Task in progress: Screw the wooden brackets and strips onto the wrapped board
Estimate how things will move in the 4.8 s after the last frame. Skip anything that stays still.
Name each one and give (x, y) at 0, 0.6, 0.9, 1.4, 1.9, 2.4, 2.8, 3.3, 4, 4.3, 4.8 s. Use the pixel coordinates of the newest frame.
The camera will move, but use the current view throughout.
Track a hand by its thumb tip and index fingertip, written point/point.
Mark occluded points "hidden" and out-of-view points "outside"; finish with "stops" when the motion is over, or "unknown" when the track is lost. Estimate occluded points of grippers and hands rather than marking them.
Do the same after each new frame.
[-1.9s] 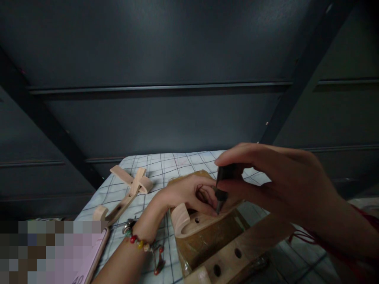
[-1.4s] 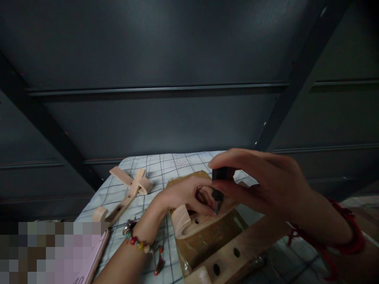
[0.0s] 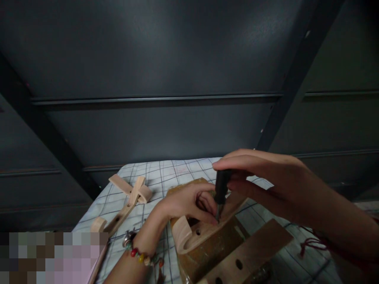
right hand: (230, 181)/(213, 171) (219, 191)/(222, 182) (219, 185)/(215, 177) (221, 188)/(211, 184) (223, 190)/(204, 185) (213, 190)/(206, 174) (212, 195)/(201, 185) (214, 196)/(202, 182) (220, 189)/(205, 177) (218, 193)/(224, 185) (223, 192)/(219, 185)

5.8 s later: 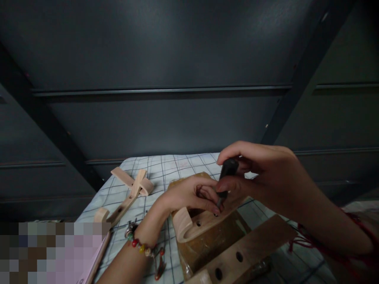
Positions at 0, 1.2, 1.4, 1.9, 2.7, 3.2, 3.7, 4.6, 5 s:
right hand: (211, 177)/(217, 170) (223, 180)/(229, 171) (213, 183)/(228, 174) (221, 183)/(228, 174) (212, 186)/(229, 176) (225, 183)/(223, 173) (214, 181)/(226, 184) (213, 180)/(222, 185) (218, 184)/(212, 175)

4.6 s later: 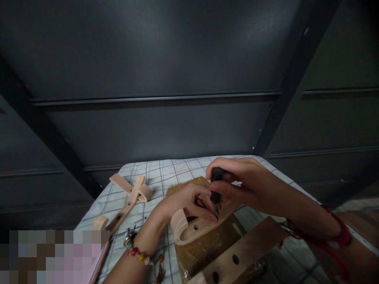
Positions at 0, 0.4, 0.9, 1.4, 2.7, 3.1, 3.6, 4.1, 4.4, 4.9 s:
black-handled screwdriver: (216, 189) (220, 188) (222, 190) (226, 191) (225, 192) (223, 193) (223, 192) (218, 193) (218, 194) (222, 195)
wooden J-shaped hook bracket: (204, 226) (206, 227) (206, 227) (207, 227) (207, 229) (206, 229) (206, 231) (208, 232) (207, 231) (210, 234)
left hand: (219, 224)/(217, 213) (217, 223)/(218, 212) (216, 225)/(219, 212) (217, 226)/(219, 215) (219, 229)/(225, 211) (219, 228)/(223, 212) (219, 230)/(220, 214) (215, 224)/(214, 217) (217, 224)/(218, 214) (217, 233)/(214, 221)
right hand: (209, 186)/(217, 190) (214, 189)/(208, 182) (223, 187)/(212, 184) (232, 188)/(221, 193) (222, 195)/(226, 193) (211, 193)/(206, 190) (219, 193)/(218, 189) (220, 188)/(204, 182) (213, 195)/(214, 190) (214, 206)/(220, 200)

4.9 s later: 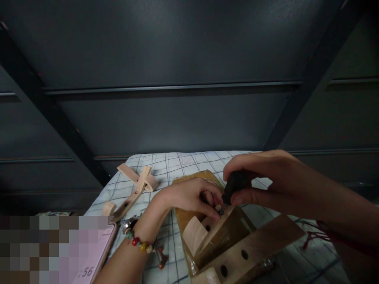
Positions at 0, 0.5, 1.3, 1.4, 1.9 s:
black-handled screwdriver: (232, 186) (253, 174) (238, 187) (237, 187) (231, 192)
right hand: (224, 197)/(230, 192) (253, 171)/(250, 165) (237, 193)/(236, 189) (236, 191)/(232, 190) (222, 202)/(222, 196)

